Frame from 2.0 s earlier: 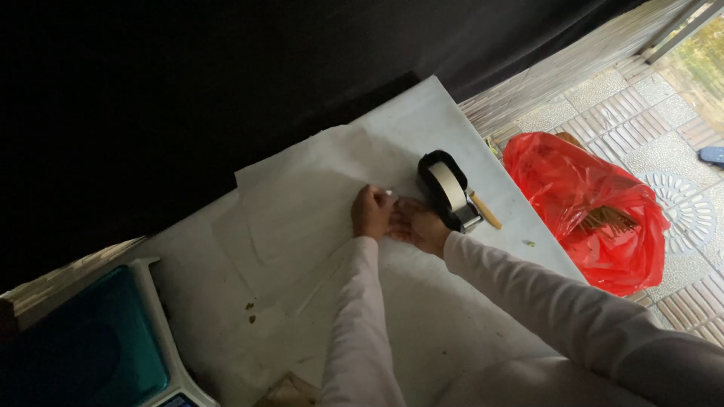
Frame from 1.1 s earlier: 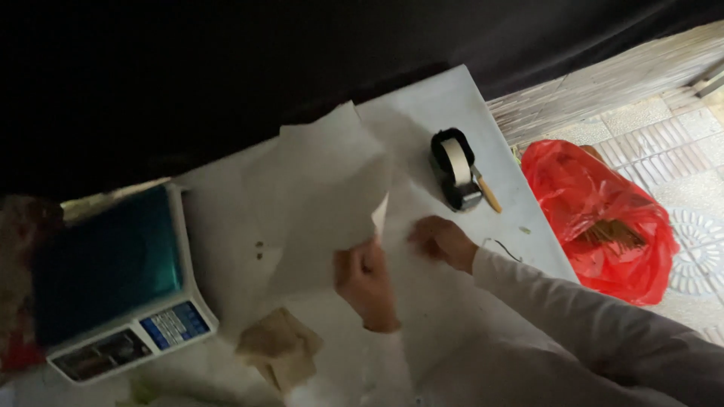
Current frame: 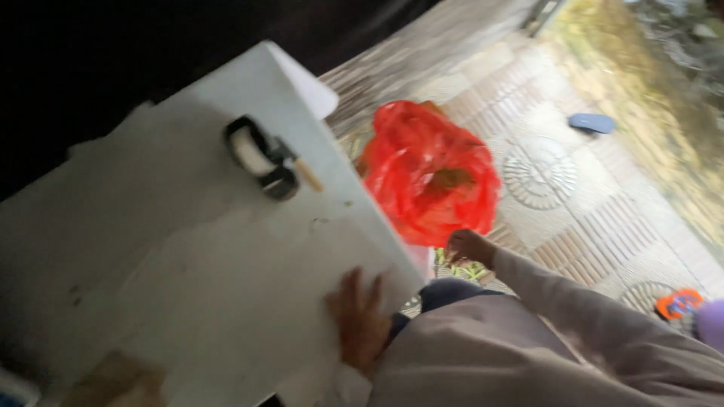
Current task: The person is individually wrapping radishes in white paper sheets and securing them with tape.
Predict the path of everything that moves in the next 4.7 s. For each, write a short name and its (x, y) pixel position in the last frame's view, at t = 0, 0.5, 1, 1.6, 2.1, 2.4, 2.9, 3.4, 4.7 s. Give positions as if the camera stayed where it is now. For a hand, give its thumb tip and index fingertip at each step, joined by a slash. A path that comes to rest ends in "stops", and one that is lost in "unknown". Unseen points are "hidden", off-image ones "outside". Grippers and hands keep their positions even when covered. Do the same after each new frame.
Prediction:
white radish with green stalks: hidden hidden hidden hidden hidden (432, 185) (466, 209) (481, 180) (529, 189)
left hand: (397, 317)/(382, 276) (365, 308)/(346, 262) (371, 301)/(353, 262) (370, 282)/(359, 265) (376, 303)/(362, 268) (379, 315)/(361, 263) (411, 242)/(392, 205) (494, 206)/(478, 175) (491, 195)/(478, 193)
right hand: (448, 263)/(444, 250) (428, 195)/(427, 197) (430, 162)/(434, 159) (430, 175)/(450, 168) (415, 183)/(421, 176) (423, 187)/(429, 197) (498, 229)/(485, 236) (586, 173)/(543, 208) (549, 236)/(489, 236)

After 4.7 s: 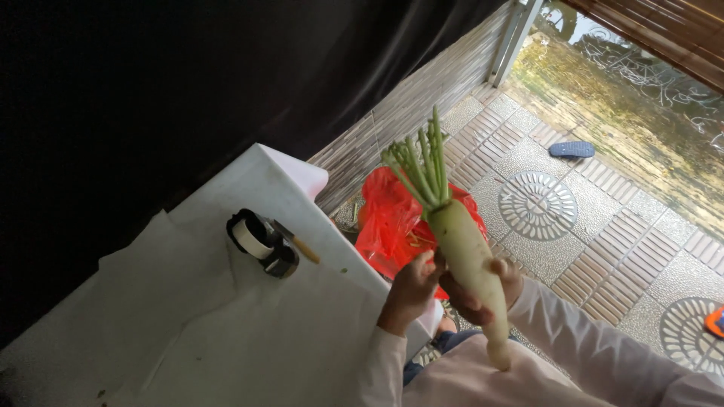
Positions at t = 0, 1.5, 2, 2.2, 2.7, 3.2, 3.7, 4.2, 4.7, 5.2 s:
white radish with green stalks: (466, 254) (459, 272) (426, 231) (407, 205) (341, 239) (314, 355) (314, 372) (308, 397) (303, 392) (295, 387)
left hand: (446, 260)/(442, 256) (410, 258)/(400, 256) (410, 271)/(419, 267) (420, 297)/(424, 308) (352, 388)/(345, 397) outside outside outside outside outside/(297, 406)
right hand: (489, 296)/(444, 301) (450, 301)/(407, 297) (439, 255)/(391, 241) (415, 217)/(371, 213) (353, 272)/(343, 253) (347, 360)/(309, 336) (340, 371)/(303, 357) (326, 392)/(298, 381) (331, 399)/(315, 392) (320, 379)/(314, 375)

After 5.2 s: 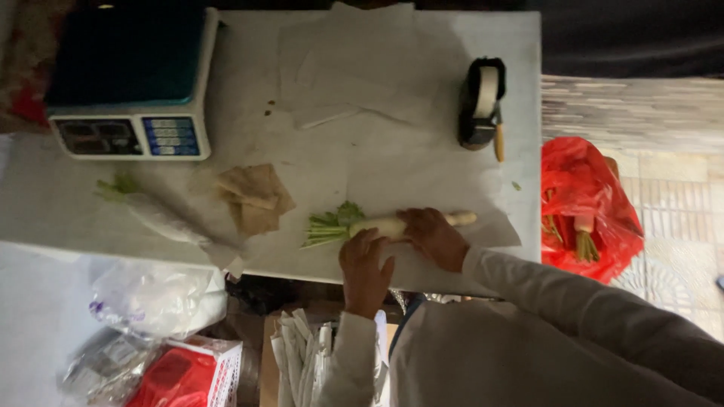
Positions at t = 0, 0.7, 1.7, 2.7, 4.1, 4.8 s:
white paper sheet: (428, 203) (431, 200) (410, 201) (423, 192) (460, 217) (471, 226)
white radish with green stalks: (390, 226) (398, 220) (391, 217) (397, 201) (472, 181) (496, 192)
left hand: (390, 256)/(386, 239) (389, 229)/(382, 230) (395, 224)/(395, 214) (391, 203)/(387, 195) (432, 205)/(436, 159) (441, 186)/(443, 189)
right hand: (408, 239)/(407, 232) (400, 264)/(384, 248) (414, 229)/(412, 196) (417, 214)/(417, 186) (464, 172)/(449, 169) (493, 151)/(499, 151)

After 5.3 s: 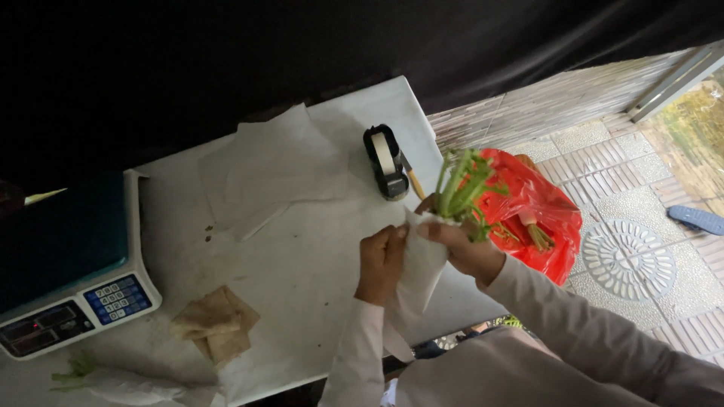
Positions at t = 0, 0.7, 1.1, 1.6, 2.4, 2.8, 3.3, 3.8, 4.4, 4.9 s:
white paper sheet: (419, 269) (432, 228) (434, 222) (447, 230) (467, 223) (485, 247) (489, 244) (546, 176) (496, 229) (473, 212)
white radish with green stalks: (432, 240) (467, 201) (479, 192) (495, 200) (485, 202) (499, 226) (510, 211) (596, 144) (506, 207) (473, 189)
left hand: (400, 224)/(397, 256) (359, 280)/(347, 273) (388, 289)/(348, 280) (349, 270)/(362, 287) (468, 249)/(443, 211) (495, 279)/(473, 246) (477, 325)/(476, 317) (389, 292)/(386, 287) (499, 271)/(487, 259) (492, 259)/(485, 257)
right hand: (412, 226)/(416, 209) (480, 174)/(483, 165) (505, 155)/(508, 158) (525, 155)/(529, 154) (491, 166)/(491, 159) (514, 228)/(483, 199) (533, 181)/(521, 164) (649, 97)/(633, 85) (521, 170)/(501, 176) (452, 227)/(447, 220)

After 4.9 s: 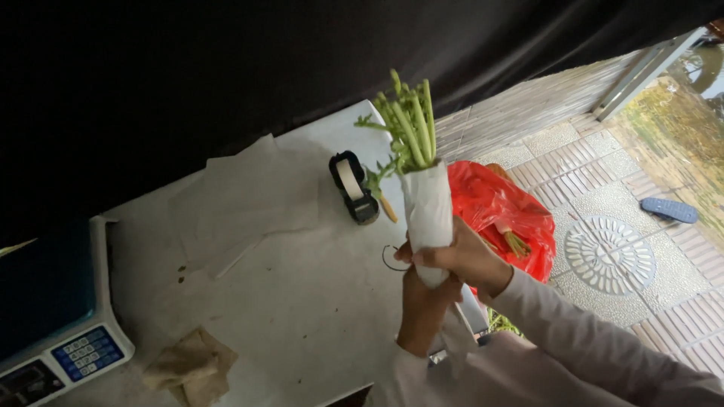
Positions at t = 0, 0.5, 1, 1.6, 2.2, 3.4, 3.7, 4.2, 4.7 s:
white paper sheet: (431, 232) (461, 173) (406, 203) (408, 207) (418, 228) (448, 231) (410, 230) (402, 222) (403, 224)
white radish with green stalks: (429, 209) (463, 130) (382, 177) (382, 192) (395, 210) (427, 234) (393, 234) (386, 226) (385, 229)
piece of clear tape: hidden hidden (366, 209) (362, 215) (369, 231) (386, 232) (378, 238) (386, 243) (377, 241)
left hand: (456, 275)/(450, 274) (426, 302)/(433, 329) (374, 213)/(363, 206) (378, 211)/(367, 209) (360, 232)/(384, 239) (374, 234)/(385, 231) (375, 242)/(386, 239) (383, 252)/(393, 251) (379, 248)/(386, 247)
right hand: (407, 250)/(405, 243) (443, 161)/(433, 156) (382, 198)/(379, 199) (401, 217)/(391, 214) (414, 241)/(398, 240) (457, 248)/(434, 214) (419, 248)/(391, 216) (412, 238)/(384, 210) (413, 243)/(386, 216)

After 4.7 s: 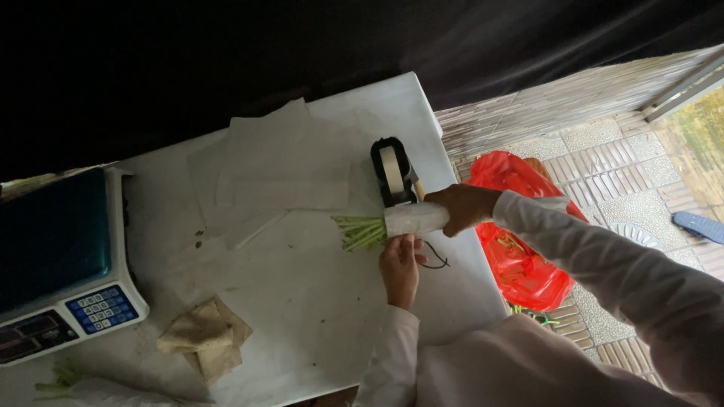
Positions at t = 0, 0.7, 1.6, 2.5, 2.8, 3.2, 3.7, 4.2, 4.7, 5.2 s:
white paper sheet: (439, 216) (437, 218) (450, 254) (444, 260) (446, 270) (460, 293) (481, 303) (476, 256) (480, 268) (463, 264)
white radish with green stalks: (419, 218) (418, 220) (433, 259) (431, 262) (432, 273) (440, 302) (454, 315) (451, 248) (455, 259) (445, 255)
piece of clear tape: hidden hidden hidden (405, 206) (407, 223) (400, 242) (432, 281) (431, 268) (437, 282) (433, 273)
left hand: (409, 238)/(416, 237) (406, 221)/(399, 219) (367, 220)/(372, 224) (408, 210)/(413, 221) (407, 224)/(408, 223) (396, 260)/(398, 239) (426, 276)/(431, 273) (426, 271)/(428, 275) (421, 287)/(435, 303) (409, 287)/(433, 282)
right hand: (448, 238)/(420, 204) (446, 242)/(420, 215) (458, 268)/(431, 248) (455, 277)/(419, 248) (462, 280)/(423, 253) (480, 294)/(433, 269) (494, 313)/(447, 276) (469, 291)/(443, 247) (469, 301)/(444, 255) (450, 294)/(441, 251)

